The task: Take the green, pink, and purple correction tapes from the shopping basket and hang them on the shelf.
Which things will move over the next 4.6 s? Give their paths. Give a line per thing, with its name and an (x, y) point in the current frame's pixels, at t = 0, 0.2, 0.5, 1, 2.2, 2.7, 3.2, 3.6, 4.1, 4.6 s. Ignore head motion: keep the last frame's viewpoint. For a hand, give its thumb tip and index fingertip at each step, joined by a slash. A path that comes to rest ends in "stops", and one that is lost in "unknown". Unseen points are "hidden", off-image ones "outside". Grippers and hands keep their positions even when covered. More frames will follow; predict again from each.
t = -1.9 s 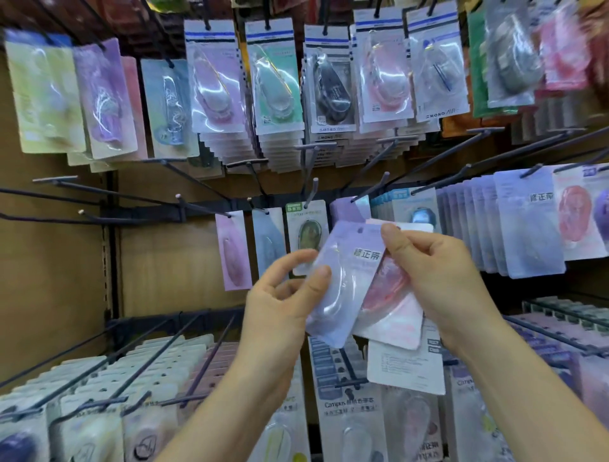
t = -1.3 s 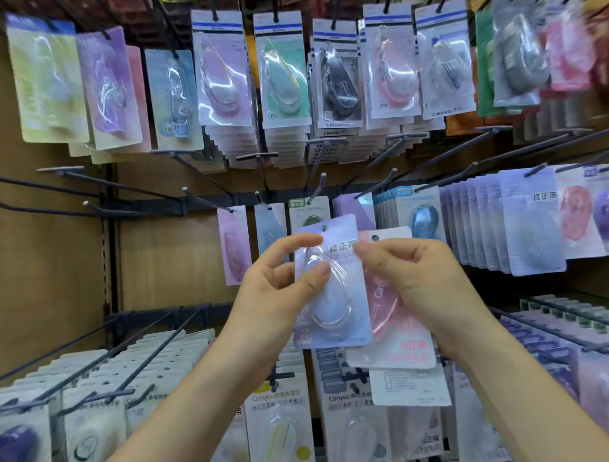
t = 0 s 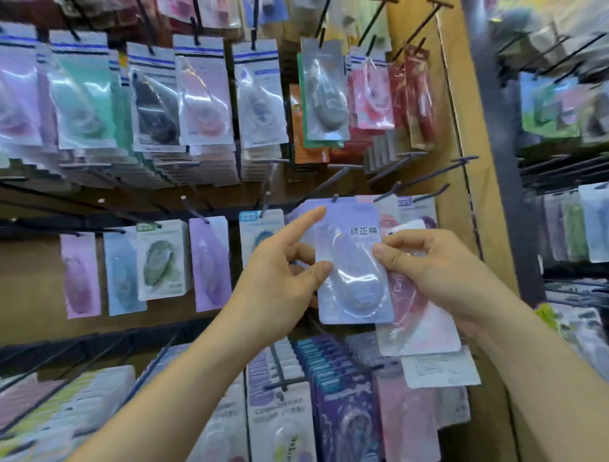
wide lavender correction tape pack: (352, 262) (350, 239) (347, 245) (347, 246) (381, 216) stops
wide pink and white Campus correction tape pack: (411, 297) (408, 270) (404, 274) (405, 286) (410, 257) (429, 250) (416, 226) (433, 223) (419, 223) (403, 235)
slim purple correction tape pack: (438, 364) (432, 327) (433, 326) (434, 347) (435, 319) (475, 319) (453, 294) (457, 289) (472, 317) (441, 322)
left hand: (330, 260)/(328, 200) (322, 238)/(324, 192) (318, 242)/(318, 205) (327, 264)/(331, 202) (418, 269)/(386, 244) (433, 259)/(407, 199) (427, 227)/(391, 177) (448, 226)/(410, 211) (389, 241)/(383, 208) (404, 235)/(402, 166)
right hand: (368, 246)/(367, 255) (362, 223)/(369, 235) (357, 231)/(359, 246) (364, 248)/(362, 254) (417, 250)/(456, 192) (438, 236)/(433, 219) (420, 214)/(418, 203) (428, 203)/(430, 193) (428, 237)/(420, 215) (406, 261)/(409, 254)

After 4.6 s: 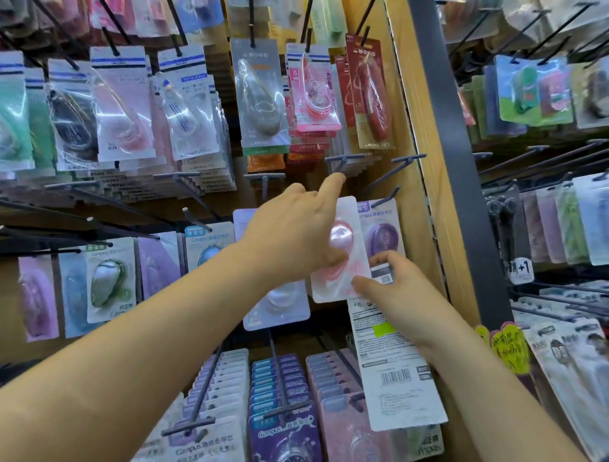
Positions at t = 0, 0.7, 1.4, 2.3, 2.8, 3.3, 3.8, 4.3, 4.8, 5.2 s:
wide pink and white Campus correction tape pack: (340, 250) (316, 250) (316, 250) (316, 250) (316, 250) (316, 250) (316, 250) (316, 250) (316, 250) hidden
slim purple correction tape pack: (390, 348) (415, 327) (343, 315) (70, 296) (100, 289) (84, 308) (107, 307) (141, 291) (172, 281) (148, 294)
left hand: (348, 248)/(342, 171) (373, 251)/(354, 198) (332, 360)/(349, 406) (17, 241)/(34, 239) (94, 213)/(93, 212) (98, 215)/(103, 219) (103, 232)/(112, 220) (128, 261)/(131, 267) (153, 255)/(150, 268) (37, 328)/(35, 343)
right hand: (353, 277)/(358, 269) (409, 269)/(402, 256) (343, 305)/(332, 279) (80, 352)/(75, 304) (72, 322)/(87, 306) outside/(22, 325) (39, 313)/(60, 309) (105, 297)/(127, 309) (119, 343)/(124, 351) outside

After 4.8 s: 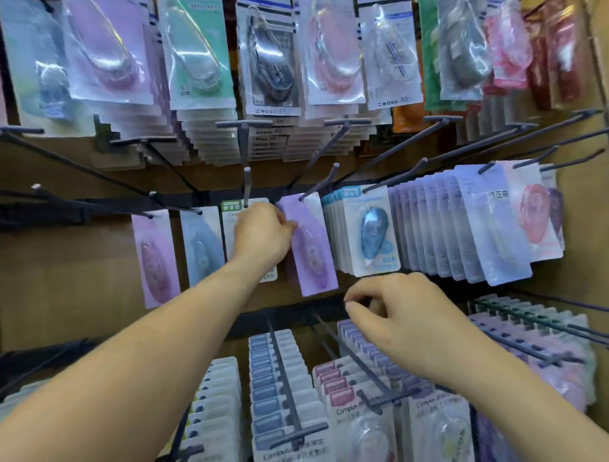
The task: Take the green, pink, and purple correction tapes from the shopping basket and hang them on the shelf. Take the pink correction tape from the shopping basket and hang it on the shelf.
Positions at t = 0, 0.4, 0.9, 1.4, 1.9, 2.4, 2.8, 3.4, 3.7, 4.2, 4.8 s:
slim purple correction tape pack: (310, 245) (301, 262) stops
left hand: (294, 218)/(288, 231) (267, 283)/(276, 298) unknown
right hand: (347, 300)/(342, 309) (325, 362)/(317, 374) unknown

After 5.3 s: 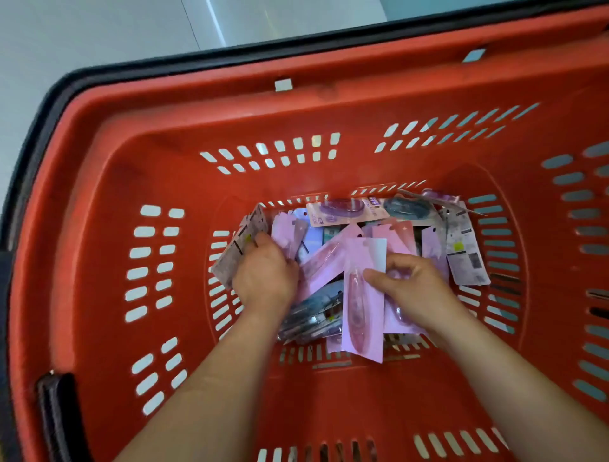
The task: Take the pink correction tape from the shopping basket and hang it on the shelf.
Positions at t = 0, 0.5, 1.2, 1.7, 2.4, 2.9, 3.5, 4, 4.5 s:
slim pink correction tape pack: (325, 262) (350, 252) hidden hidden hidden hidden hidden hidden hidden
slim pink correction tape pack: (400, 276) (462, 282) hidden hidden hidden hidden hidden hidden hidden
slim pink correction tape pack: (363, 299) (416, 301) hidden hidden hidden hidden hidden hidden hidden
left hand: (286, 254)/(263, 244) (332, 284)/(334, 252) unknown
right hand: (363, 270)/(370, 283) (417, 275)/(417, 280) unknown

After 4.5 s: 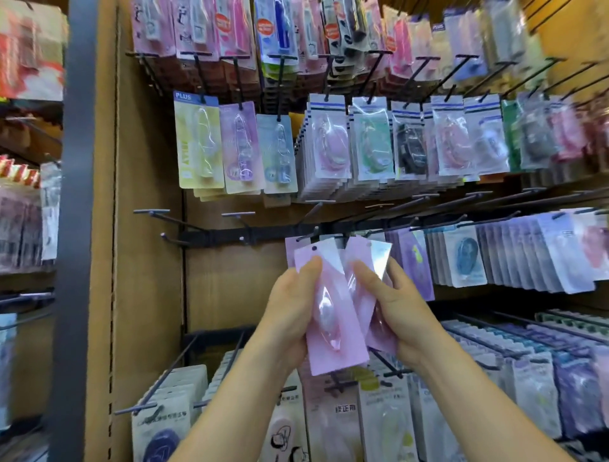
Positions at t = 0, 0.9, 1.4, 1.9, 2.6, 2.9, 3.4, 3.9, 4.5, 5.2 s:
slim pink correction tape pack: (330, 307) (323, 277) (314, 278) (311, 279) (303, 269) (303, 269) (303, 269) hidden hidden hidden
slim pink correction tape pack: (364, 276) (354, 295) (344, 313) (402, 320) (381, 321) (363, 315) (338, 302) (325, 272) (308, 277) (319, 271)
slim pink correction tape pack: hidden hidden hidden (424, 361) (406, 351) (390, 348) (358, 347) (363, 322) (363, 316) (353, 300)
slim pink correction tape pack: (381, 331) (365, 337) (359, 342) hidden hidden hidden (397, 322) (401, 308) (391, 299) (384, 290)
left hand: (321, 258)/(340, 269) (328, 239)/(333, 257) (326, 272)/(329, 284) (319, 279)/(317, 294) (312, 270)/(299, 283) (377, 306)/(360, 304) (339, 296)/(335, 295) (328, 269)/(312, 260) (309, 269)/(298, 248) (334, 265)/(331, 275)
right hand: (352, 268)/(349, 256) (344, 273)/(345, 266) (337, 281)/(340, 274) (402, 288)/(409, 274) (381, 290)/(384, 280) (359, 281)/(369, 270) (363, 320)/(379, 275) (368, 297)/(385, 261) (356, 291)/(368, 257) (358, 274)/(374, 250)

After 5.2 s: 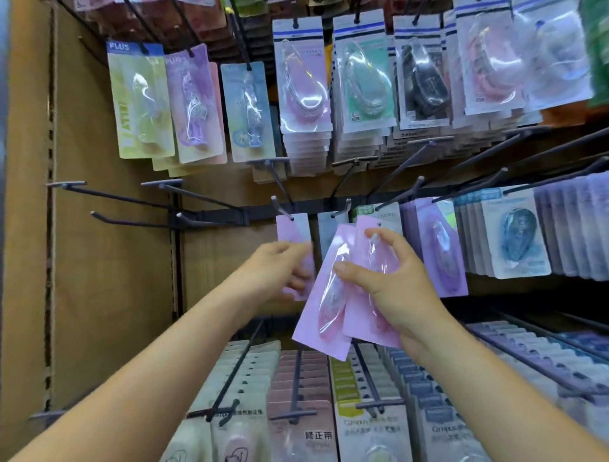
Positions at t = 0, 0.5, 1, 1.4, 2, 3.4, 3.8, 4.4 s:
slim pink correction tape pack: (330, 293) (286, 295) (283, 266) (278, 272) (294, 258) hidden hidden hidden
slim pink correction tape pack: (375, 282) (376, 296) (353, 320) (361, 315) (378, 301) (278, 280) (286, 277) (287, 273)
slim purple correction tape pack: hidden (333, 285) (323, 360) (325, 321) (359, 333) (363, 282) (340, 322) (335, 316)
left hand: (313, 247)/(314, 261) (290, 299)/(278, 273) (282, 265)/(264, 207) (278, 261)/(270, 223) (302, 267)/(287, 230) (272, 255)/(264, 211) (278, 248)/(270, 206) (288, 274)/(275, 222)
right hand: (337, 259)/(364, 227) (343, 260)/(355, 237) (308, 295)/(311, 259) (341, 271)/(325, 261) (356, 273)/(387, 229) (364, 279)/(332, 284) (311, 297)/(309, 316) (311, 289)/(302, 309)

